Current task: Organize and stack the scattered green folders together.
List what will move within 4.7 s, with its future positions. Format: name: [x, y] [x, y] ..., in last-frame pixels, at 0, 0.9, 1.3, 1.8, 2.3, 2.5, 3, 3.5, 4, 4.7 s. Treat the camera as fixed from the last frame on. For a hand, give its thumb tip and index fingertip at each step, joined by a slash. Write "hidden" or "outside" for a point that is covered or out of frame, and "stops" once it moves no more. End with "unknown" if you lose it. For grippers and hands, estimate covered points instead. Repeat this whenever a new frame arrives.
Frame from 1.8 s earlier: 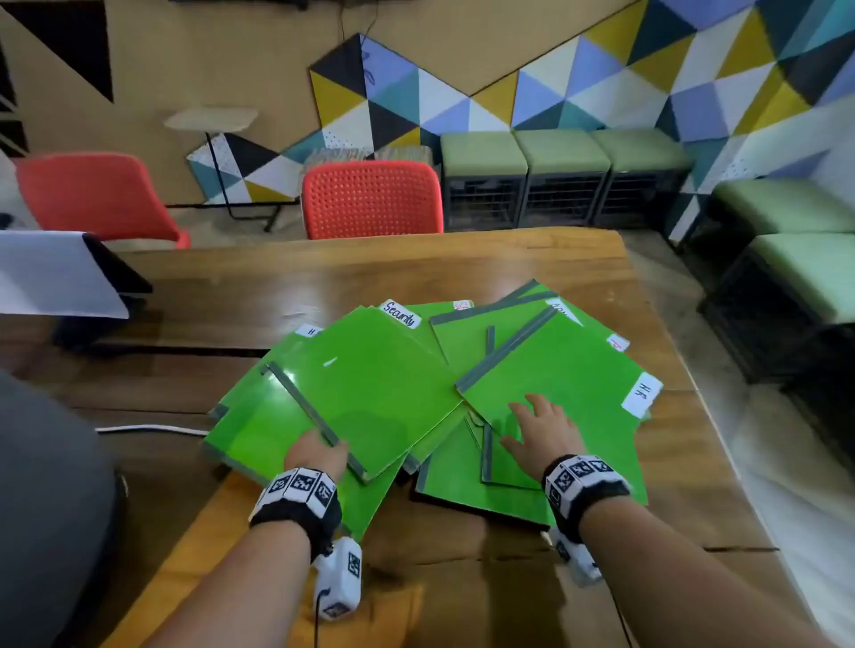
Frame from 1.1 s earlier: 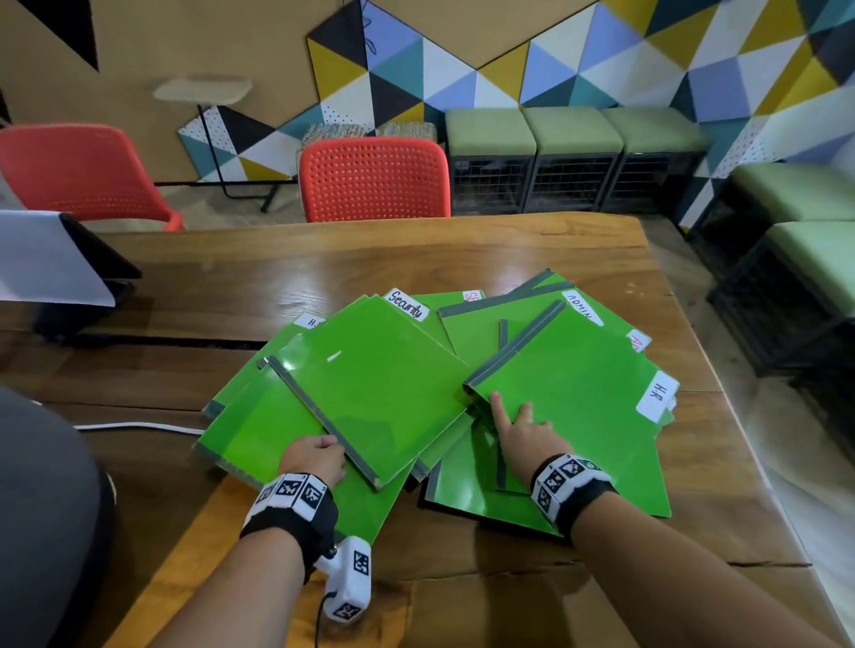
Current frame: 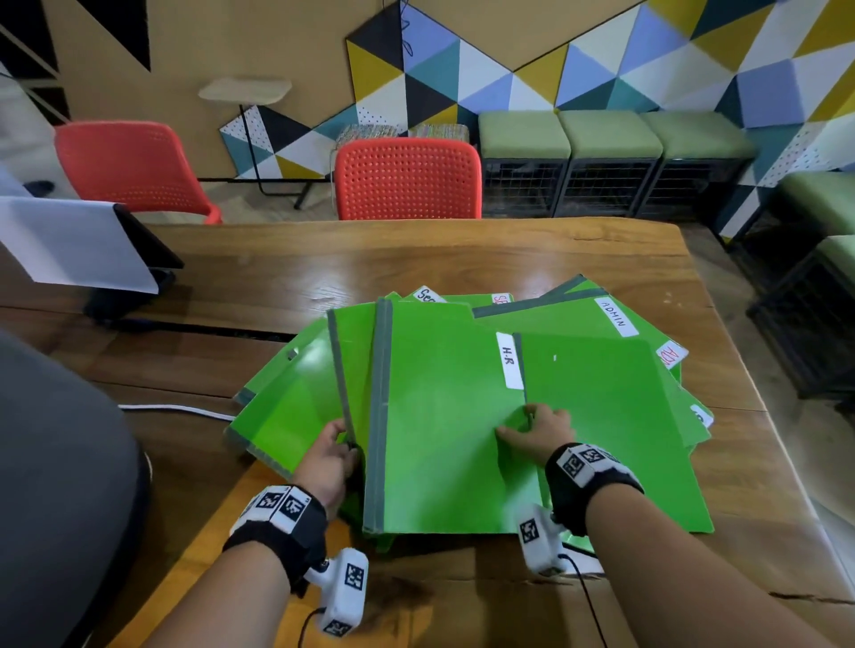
green folder with H.R label along its side edge: [450, 417] [459, 431] [463, 435] [471, 441] [379, 424] [390, 437] hidden hidden hidden hidden
plain green folder with white scuff: [358, 381] [311, 404] [359, 374] [369, 385] hidden hidden hidden hidden hidden hidden
plain green folder with small white mark: [608, 414] [608, 414] [608, 414] [611, 422] [593, 332] [507, 377] [512, 431] [509, 445] [488, 383] [510, 418]
green folder labeled Security in lowercase: [427, 298] [427, 298] [427, 298] [427, 298] [427, 298] [427, 298] [427, 298] [410, 346] [337, 385] hidden
plain green folder with grey spine: [287, 414] [287, 414] [287, 414] [287, 414] [287, 414] [287, 414] [287, 414] [287, 414] [325, 393] [370, 368]
left hand: [350, 467]/[363, 433] [278, 459]/[275, 449] [391, 422]/[357, 411] [396, 429]/[385, 423] [300, 428]/[295, 417] [338, 421]/[338, 418] [363, 416]/[366, 422] [392, 406]/[389, 404] [287, 407]/[290, 397] [372, 426]/[355, 416]
right hand: [495, 431]/[528, 414] [530, 404]/[547, 394] [555, 409]/[555, 399] [618, 472]/[677, 467] [692, 341]/[700, 310] [600, 376]/[608, 349] [588, 439]/[596, 418] [584, 444]/[595, 437] [561, 375]/[576, 373] [582, 422]/[596, 414]

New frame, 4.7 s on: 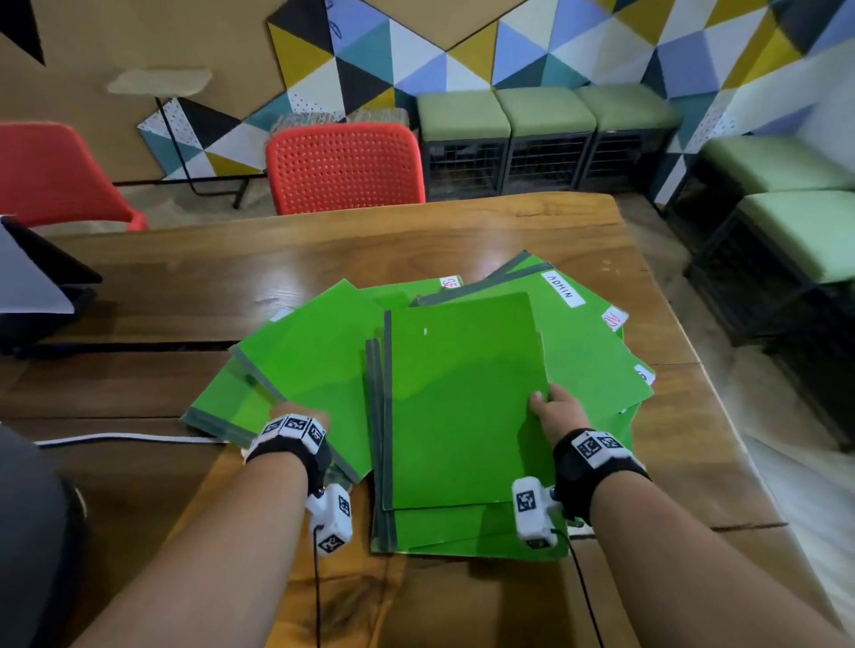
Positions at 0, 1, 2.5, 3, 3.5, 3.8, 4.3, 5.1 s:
plain green folder with small white mark: [465, 401] [495, 336] hidden hidden hidden hidden hidden hidden
plain green folder with grey spine: [318, 367] [405, 403] [355, 446] [268, 411] [258, 413] [256, 415] [256, 403] [259, 425]
green folder labeled ADMIN with wide grey spine: [581, 341] [581, 341] [531, 391] [379, 431] [372, 446] [371, 447] [360, 443] [326, 465]
green folder with bold H.R corner label: hidden hidden [576, 323] [576, 323] [554, 387] [556, 386] [570, 390] [441, 465]
left hand: [326, 427]/[308, 419] [341, 428]/[304, 409] [302, 461]/[268, 473] [313, 464]/[267, 472] [284, 485]/[270, 483] [280, 478]/[258, 489] [265, 482]/[252, 474] [288, 510]/[279, 501]
right hand: [533, 395]/[547, 386] [513, 371]/[515, 359] [492, 453]/[461, 405] [506, 461]/[475, 408] [495, 455]/[474, 393] [520, 444]/[462, 410] [480, 409]/[448, 386] [396, 475]/[373, 452]

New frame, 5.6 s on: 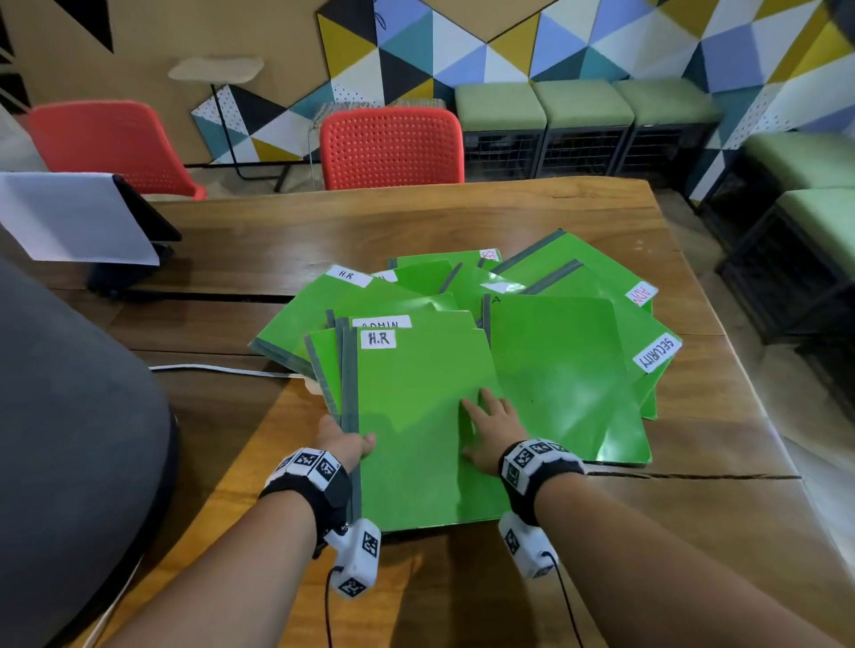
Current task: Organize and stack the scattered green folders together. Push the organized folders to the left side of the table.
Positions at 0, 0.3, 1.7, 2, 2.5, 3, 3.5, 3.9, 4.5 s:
plain green folder with grey spine: [325, 363] [309, 308] hidden hidden hidden hidden hidden hidden hidden
green folder labeled ADMIN with wide grey spine: [401, 321] [418, 257] hidden hidden hidden hidden hidden hidden hidden
green folder with bold H.R corner label: [425, 428] [432, 383] [366, 543] [360, 526] [373, 524] stops
green folder with small H.R label: [310, 314] [310, 314] [310, 314] [310, 314] [310, 314] [363, 337] [350, 330] [405, 459] [502, 399]
green folder marked A: [564, 377] [564, 377] [564, 377] [564, 377] [564, 377] [559, 374] [560, 340] [460, 364] [420, 373]
left hand: [374, 438]/[333, 420] [358, 424]/[342, 392] [285, 565]/[234, 533] [278, 556]/[233, 524] [337, 429]/[320, 416] [362, 386]/[332, 379] [323, 377]/[317, 338] [389, 374]/[385, 398] [388, 385]/[348, 362]
right hand: [462, 452]/[465, 394] [475, 401]/[506, 368] [450, 552]/[425, 480] [434, 534]/[408, 466] [465, 450]/[473, 434] [470, 435]/[491, 379] [515, 389]/[506, 353] [428, 429]/[442, 426] [499, 390]/[513, 385]

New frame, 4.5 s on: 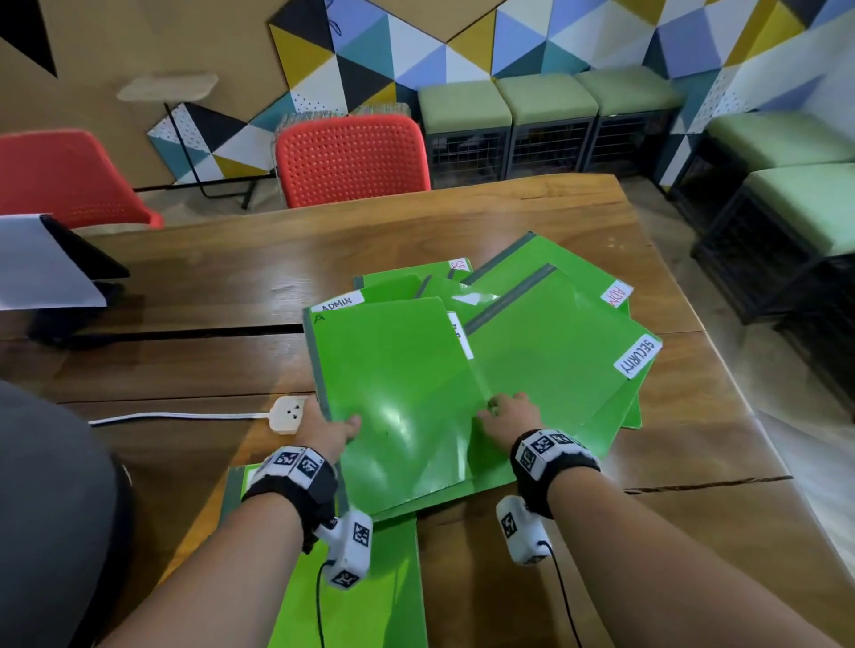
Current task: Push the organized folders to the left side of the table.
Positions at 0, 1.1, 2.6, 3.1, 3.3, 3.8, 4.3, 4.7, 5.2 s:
green folder with small H.R label: [478, 428] [451, 462] [471, 472] [471, 481] [470, 470] [443, 475] hidden hidden hidden
green folder labeled ADMIN: [350, 302] [289, 314] hidden hidden hidden hidden hidden hidden hidden
green folder marked A: [394, 401] [485, 368] [502, 382] [505, 388] [511, 376] [487, 354] [429, 342] [481, 283] [488, 339]
green folder with torn label: [452, 294] [452, 294] [452, 294] [414, 355] [400, 338] [274, 313] [335, 333] hidden hidden
green folder with red-lettered label: [403, 278] [403, 278] [391, 313] [398, 296] [368, 269] [348, 289] [322, 315] hidden hidden
left hand: [358, 420]/[314, 398] [233, 344]/[206, 313] [389, 376]/[372, 371] [394, 357]/[374, 358] [350, 334]/[342, 335] [171, 351]/[172, 345] [295, 401]/[313, 406] [391, 351]/[363, 320] [412, 376]/[396, 347]
right hand: [477, 413]/[492, 405] [557, 380]/[568, 359] [568, 391]/[585, 376] [574, 396]/[587, 380] [582, 395]/[592, 381] [563, 378]/[570, 360] [509, 390]/[527, 365] [565, 344]/[569, 311] [575, 381]/[576, 353]

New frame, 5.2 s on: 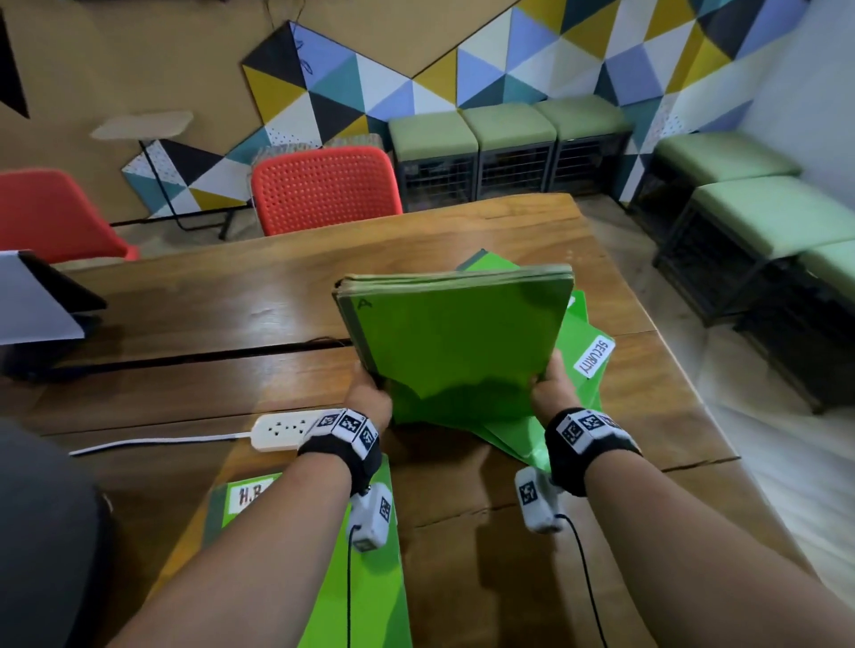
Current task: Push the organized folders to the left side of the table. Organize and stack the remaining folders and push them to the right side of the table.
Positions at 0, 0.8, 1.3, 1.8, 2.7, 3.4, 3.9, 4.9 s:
green folder marked A: [461, 350] [330, 554] [346, 568] stops
green folder labeled SECURITY in capitals: [581, 358] [581, 358] [581, 358] [514, 367] [508, 363] [487, 391] [476, 366] [451, 357]
green folder with red ADMIN label: [497, 265] [497, 265] [497, 265] [497, 265] [483, 292] [484, 293] [483, 233] [452, 278]
glossy unlabeled green folder: hidden [524, 469] [524, 469] [524, 469] [489, 428] [483, 466] [475, 467] hidden
unlabeled green folder with grey spine: hidden [389, 400] [389, 400] [401, 382] [439, 434] [411, 342] [388, 311] hidden
left hand: [387, 385]/[371, 359] [227, 608]/[180, 624] [233, 594]/[206, 546] [384, 391]/[347, 355] [417, 370]/[411, 374] [410, 384]/[406, 374] [406, 364]/[377, 343] [398, 384]/[382, 334]
right hand: [537, 380]/[537, 355] [402, 556]/[406, 567] [417, 557]/[423, 569] [523, 419]/[539, 414] [567, 397]/[569, 358] [541, 376]/[557, 365] [540, 363]/[546, 343] [532, 353]/[554, 288]

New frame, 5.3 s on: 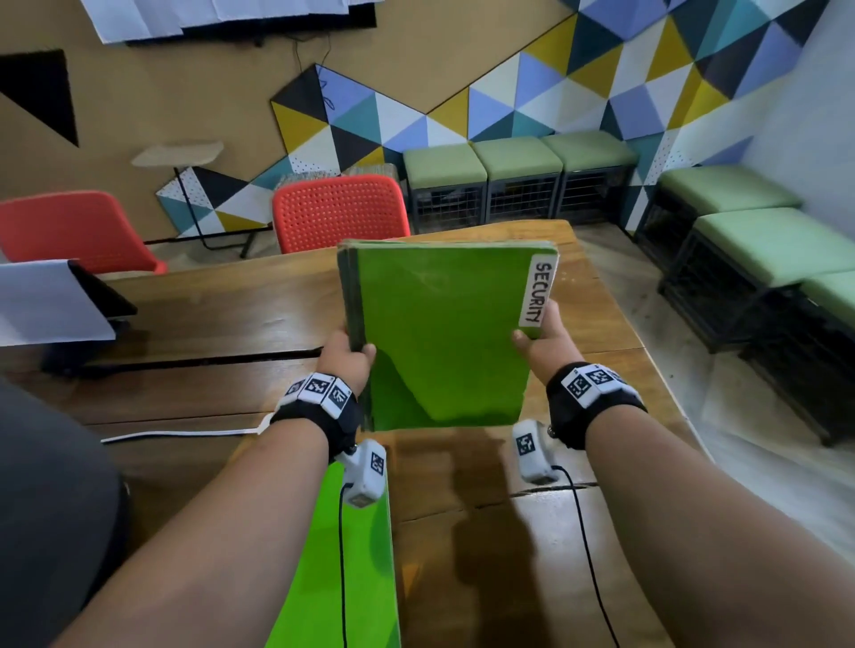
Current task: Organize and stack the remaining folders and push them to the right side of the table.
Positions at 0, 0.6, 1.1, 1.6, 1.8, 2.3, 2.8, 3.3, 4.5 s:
green folder labeled SECURITY in capitals: [448, 337] [330, 562] [293, 609] [302, 617] [310, 603] [284, 482] [303, 494] [369, 466] [580, 370]
left hand: [369, 347]/[366, 328] [247, 539]/[232, 525] [239, 574]/[215, 575] [254, 571]/[235, 573] [270, 547]/[247, 554] [226, 495]/[215, 454] [263, 533]/[256, 517] [319, 488]/[304, 497] [530, 403]/[492, 390]
right hand: [519, 339]/[526, 302] [399, 494]/[401, 482] [384, 542]/[387, 547] [388, 562]/[398, 557] [381, 551]/[406, 538] [378, 442]/[391, 397] [401, 492]/[402, 444] [464, 476]/[469, 459] [636, 390]/[632, 386]

